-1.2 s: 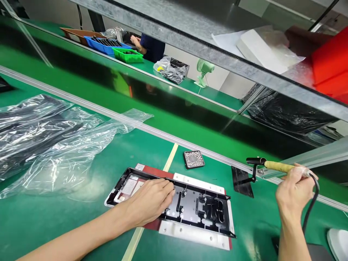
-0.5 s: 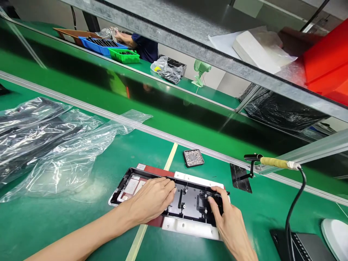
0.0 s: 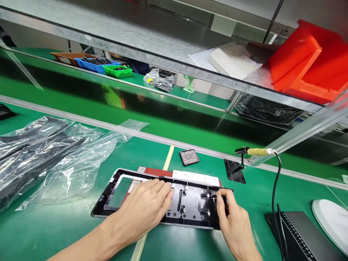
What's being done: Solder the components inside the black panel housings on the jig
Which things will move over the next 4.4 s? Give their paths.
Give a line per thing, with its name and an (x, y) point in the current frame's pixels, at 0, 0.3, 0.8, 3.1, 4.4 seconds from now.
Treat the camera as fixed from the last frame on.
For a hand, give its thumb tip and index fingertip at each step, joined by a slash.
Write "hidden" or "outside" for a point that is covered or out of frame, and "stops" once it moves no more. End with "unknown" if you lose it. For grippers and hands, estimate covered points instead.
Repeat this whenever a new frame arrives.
black panel housing: (166, 202) (166, 218) (169, 225) (197, 123) (207, 128)
black panel housing: (35, 165) (35, 165) (35, 165) outside (183, 237)
clear plastic sleeve: (84, 164) (84, 164) (93, 160) (194, 127) (201, 131)
clear plastic sleeve: (41, 165) (41, 165) (41, 165) outside outside
left hand: (170, 192)/(166, 200) (169, 206)/(165, 214) (75, 184)/(83, 180) (46, 178)/(40, 164) unknown
right hand: (218, 199)/(216, 198) (222, 211)/(219, 209) (227, 220)/(224, 217) (199, 126)/(206, 125) (203, 232)/(191, 218)

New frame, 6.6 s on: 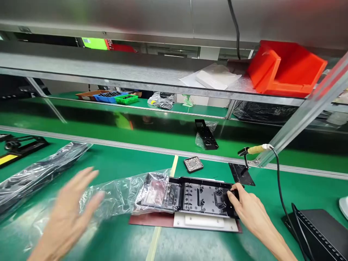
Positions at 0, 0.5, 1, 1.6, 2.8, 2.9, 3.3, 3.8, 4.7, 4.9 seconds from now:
soldering iron with yellow handle: (256, 149) (256, 149) (256, 149) (256, 149) (256, 149) (256, 149) (256, 151) (248, 161) (224, 187) (223, 188)
black panel housing: (185, 197) (180, 199) (176, 198) (179, 199) stops
clear plastic sleeve: (106, 199) (93, 193) (121, 179) stops
left hand: (103, 192)/(101, 168) (112, 168)/(98, 161) (168, 220)/(175, 201) (192, 161)/(192, 164) (210, 203)/(213, 207) (210, 204)/(214, 207) (208, 205)/(214, 205) (199, 202)/(204, 198) (185, 195)/(190, 193) (185, 196)/(190, 193)
right hand: (231, 190)/(232, 194) (225, 192)/(226, 194) (210, 193)/(218, 192) (229, 197)/(226, 192) (236, 192)/(231, 192) (236, 191)/(231, 192) (253, 152)/(265, 148) unknown

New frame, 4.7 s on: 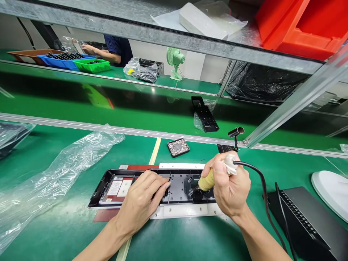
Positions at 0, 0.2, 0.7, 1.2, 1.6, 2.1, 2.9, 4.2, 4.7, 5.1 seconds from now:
left hand: (165, 185)/(170, 183) (165, 185)/(170, 183) (165, 186)/(170, 184) (173, 144)/(173, 148) (175, 145)/(174, 151) (184, 162)/(185, 166) (191, 179)/(195, 181) (181, 145)/(180, 149) (168, 177)/(170, 182) (172, 191)/(173, 196)
right hand: (213, 160)/(209, 175) (210, 163)/(207, 176) (204, 160)/(199, 174) (207, 160)/(202, 175) (206, 160)/(202, 173) (207, 159)/(203, 172) (208, 159)/(206, 171) (207, 160)/(204, 172) stops

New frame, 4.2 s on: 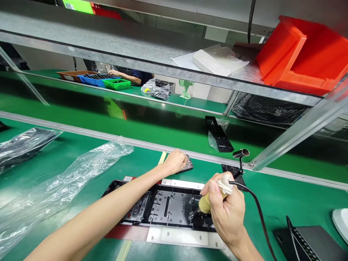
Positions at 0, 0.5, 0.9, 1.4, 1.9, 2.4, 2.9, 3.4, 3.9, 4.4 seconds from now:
left hand: (185, 161)/(183, 166) (169, 195)/(170, 200) (172, 210)/(172, 216) (163, 215)/(172, 215) (175, 168)/(175, 170) (181, 164)/(177, 166) (176, 167)/(177, 170) (174, 196)/(174, 199) (167, 198)/(176, 198) (163, 198)/(172, 197)

